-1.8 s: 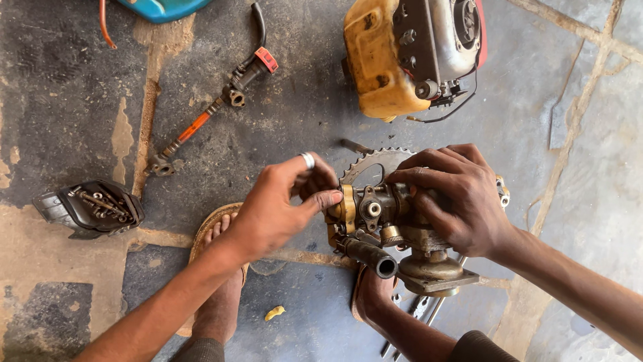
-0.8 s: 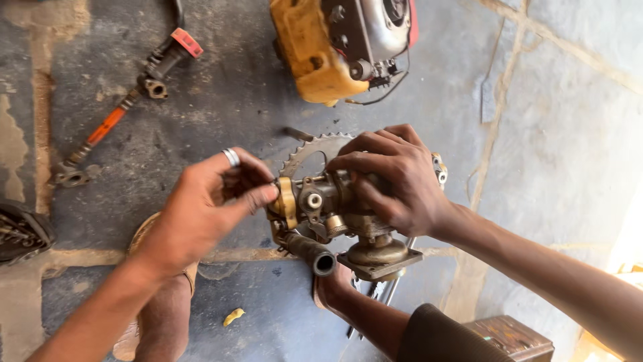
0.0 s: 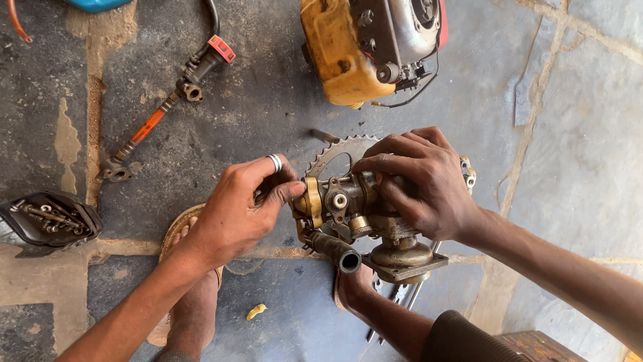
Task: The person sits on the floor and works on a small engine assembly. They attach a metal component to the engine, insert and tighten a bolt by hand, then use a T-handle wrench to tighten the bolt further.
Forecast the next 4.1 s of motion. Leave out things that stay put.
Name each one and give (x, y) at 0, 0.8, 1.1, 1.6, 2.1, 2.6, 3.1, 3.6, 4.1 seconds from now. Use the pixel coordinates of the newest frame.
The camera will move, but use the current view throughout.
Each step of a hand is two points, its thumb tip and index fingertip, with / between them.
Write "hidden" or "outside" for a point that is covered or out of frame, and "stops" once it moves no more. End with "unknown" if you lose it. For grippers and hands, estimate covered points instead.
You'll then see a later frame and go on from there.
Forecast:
metal pump assembly with sprocket: (385, 207) (384, 207) (384, 207) (381, 205) (380, 205) (380, 204) (381, 199) (391, 190) (395, 188)
left hand: (299, 188)/(293, 189) (298, 194)/(294, 200) (298, 190)/(294, 197) (293, 212)/(291, 233) (283, 233)/(294, 231) (306, 227)/(297, 230) (289, 229)/(299, 214) (104, 207)/(108, 207) (65, 228)/(64, 201)
right hand: (391, 195)/(358, 168) (391, 194)/(356, 169) (390, 192)/(356, 167) (390, 190)/(358, 168) (389, 188)/(360, 166) (391, 186)/(362, 164) (388, 182)/(367, 163) (398, 162)/(376, 155) (403, 163)/(378, 154)

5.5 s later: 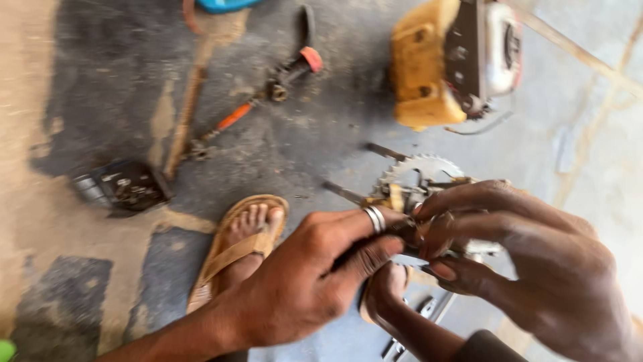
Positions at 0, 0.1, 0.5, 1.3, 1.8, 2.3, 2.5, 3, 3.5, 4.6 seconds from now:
metal pump assembly with sprocket: (437, 191) (437, 191) (437, 191) (437, 191) (544, 222) (543, 212) (540, 210) (554, 208) (546, 213) (538, 226)
long steel bolt: (414, 227) (443, 242) (586, 247) (512, 226) stops
bunch of steel bolts: (394, 236) (424, 245) (376, 236) (427, 242) hidden hidden hidden hidden hidden hidden
left hand: (394, 249)/(403, 236) (423, 261)/(435, 247) (388, 242)/(400, 232) (422, 260)/(418, 235) (476, 276)/(465, 194) (473, 278)/(470, 194) (472, 279)/(465, 197) (480, 280)/(476, 194) (464, 272)/(487, 188) (466, 282)/(488, 188)
right hand: (445, 273)/(445, 226) (465, 266)/(465, 232) outside (535, 224)/(534, 225) (519, 223)/(515, 223) (520, 224)/(516, 227) (520, 228)/(517, 227) (519, 228)/(516, 224) (525, 221)/(503, 239) (518, 228)/(506, 227)

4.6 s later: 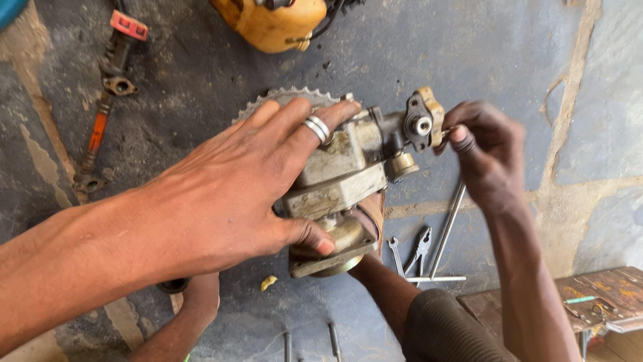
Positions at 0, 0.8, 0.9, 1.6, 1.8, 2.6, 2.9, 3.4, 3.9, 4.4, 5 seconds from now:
metal pump assembly with sprocket: (327, 166) (316, 171) (316, 169) (313, 171) (312, 171) (312, 185) stops
long steel bolt: (446, 131) (434, 165) (432, 162) (425, 163) (421, 161) (434, 162) stops
left hand: (329, 250)/(343, 103) (359, 186)/(385, 139) (367, 180)/(396, 125) (365, 188)/(402, 124) (372, 185)/(399, 126) (379, 144)/(353, 128) (381, 144)/(350, 135) (384, 143)/(354, 132) (382, 144)/(349, 141) stops
right hand: (453, 128)/(443, 131) (438, 154)/(417, 168) (435, 156)/(422, 160) (429, 165)/(427, 156) (428, 159)/(421, 165) (438, 166)/(429, 160) (440, 162)/(431, 166) (440, 173)/(438, 167) (444, 171)/(438, 164) (444, 169)/(442, 164) (444, 169)/(437, 166)

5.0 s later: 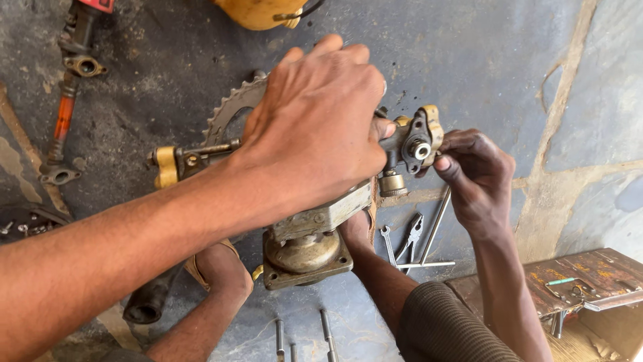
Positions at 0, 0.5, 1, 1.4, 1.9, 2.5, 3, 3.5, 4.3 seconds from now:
metal pump assembly with sprocket: (303, 184) (305, 184) (303, 185) (305, 185) (293, 164) (312, 178) stops
long steel bolt: hidden hidden hidden (405, 62) (508, 63) (456, 112) (455, 111) (442, 111) (446, 112)
bunch of steel bolts: hidden hidden hidden (402, 63) (473, 33) hidden hidden hidden hidden
left hand: (380, 132)/(343, 129) (377, 131)/(347, 126) (383, 130)/(348, 123) (411, 102)/(404, 73) (512, 55)/(502, 41) (426, 115)/(400, 100) (424, 118)/(410, 79) (433, 114)/(408, 77) (392, 111)/(403, 69)
right hand: (444, 162)/(436, 157) (445, 156)/(432, 162) (442, 148)/(432, 161) (477, 121)/(474, 120) (509, 106)/(515, 94) (494, 97)/(483, 100) (487, 93)/(476, 96) (447, 112)/(448, 110) (458, 118)/(464, 108)

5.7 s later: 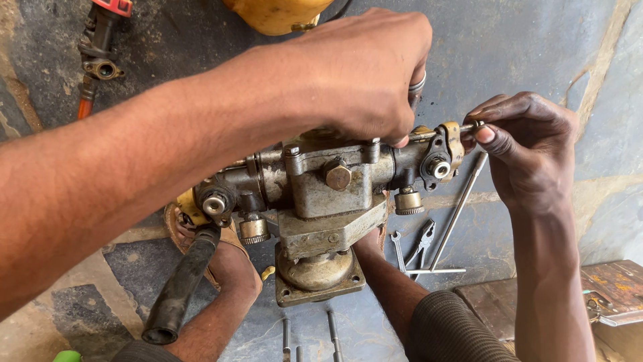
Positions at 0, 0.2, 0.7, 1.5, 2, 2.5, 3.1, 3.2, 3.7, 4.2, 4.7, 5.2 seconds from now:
metal pump assembly with sprocket: (327, 196) (327, 196) (327, 196) (327, 196) (328, 195) (331, 194) (330, 200) (330, 204) (325, 190) (319, 189) (321, 152) (324, 168)
T-handle socket wrench: (457, 209) (457, 209) (457, 209) (457, 209) (457, 209) (457, 209) (457, 209) (457, 209) (457, 209) (457, 209) (447, 215) (460, 271)
long steel bolt: (457, 130) (446, 131) (433, 133) (426, 134) (422, 136) (427, 137) (429, 147) (429, 158) (418, 135) hidden hidden hidden
bunch of steel bolts: hidden hidden hidden hidden (392, 68) (359, 57) (313, 50) (308, 43) (181, 95) hidden hidden hidden
left hand: (399, 140)/(394, 89) (413, 138)/(404, 86) (407, 137)/(390, 101) (390, 120)/(371, 117) (397, 87)/(373, 97) (379, 79)/(359, 74) (342, 70)/(318, 80) (340, 66)/(318, 78) (219, 119)/(192, 123) (294, 224)/(176, 141) (330, 203)/(306, 107) (294, 203)/(356, 124)
right hand: (481, 134)/(486, 127) (474, 135)/(480, 127) (472, 116)/(464, 147) (469, 98)/(456, 144) (475, 108)/(467, 149) (477, 107)/(468, 142) (479, 134)/(470, 174) (474, 140)/(467, 174) (462, 116)/(457, 155) (422, 230)/(438, 224) (427, 247)/(436, 239) (490, 315)/(444, 281)

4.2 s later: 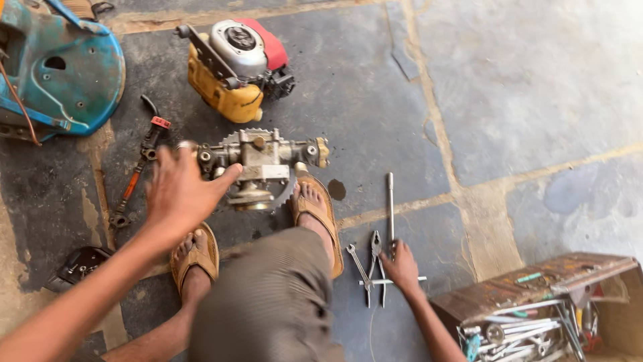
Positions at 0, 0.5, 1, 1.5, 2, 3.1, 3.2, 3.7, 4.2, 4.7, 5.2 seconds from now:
T-handle socket wrench: (391, 229) (392, 230) (402, 256) (386, 256) (382, 247) (387, 241) (388, 240) (385, 240) (380, 240) (371, 241) (377, 242)
left hand: (243, 174)/(186, 142) (278, 196)/(248, 128) (254, 195)/(271, 129) (269, 180)/(271, 141) (394, 311)/(403, 286) (405, 265)/(407, 267) (408, 266)/(407, 268) (388, 255)/(392, 254) (383, 255)/(385, 255) (373, 255)/(375, 253) (377, 249)/(380, 248)
right hand: (379, 249)/(392, 243) (390, 265)/(396, 258) (440, 289)/(403, 279) (421, 309)/(411, 305) (418, 289)/(409, 279) (440, 301)/(457, 279) (446, 294)/(455, 285) (447, 304)/(463, 280) (428, 297)/(449, 283) (432, 303)/(430, 302) (415, 303)/(439, 286)

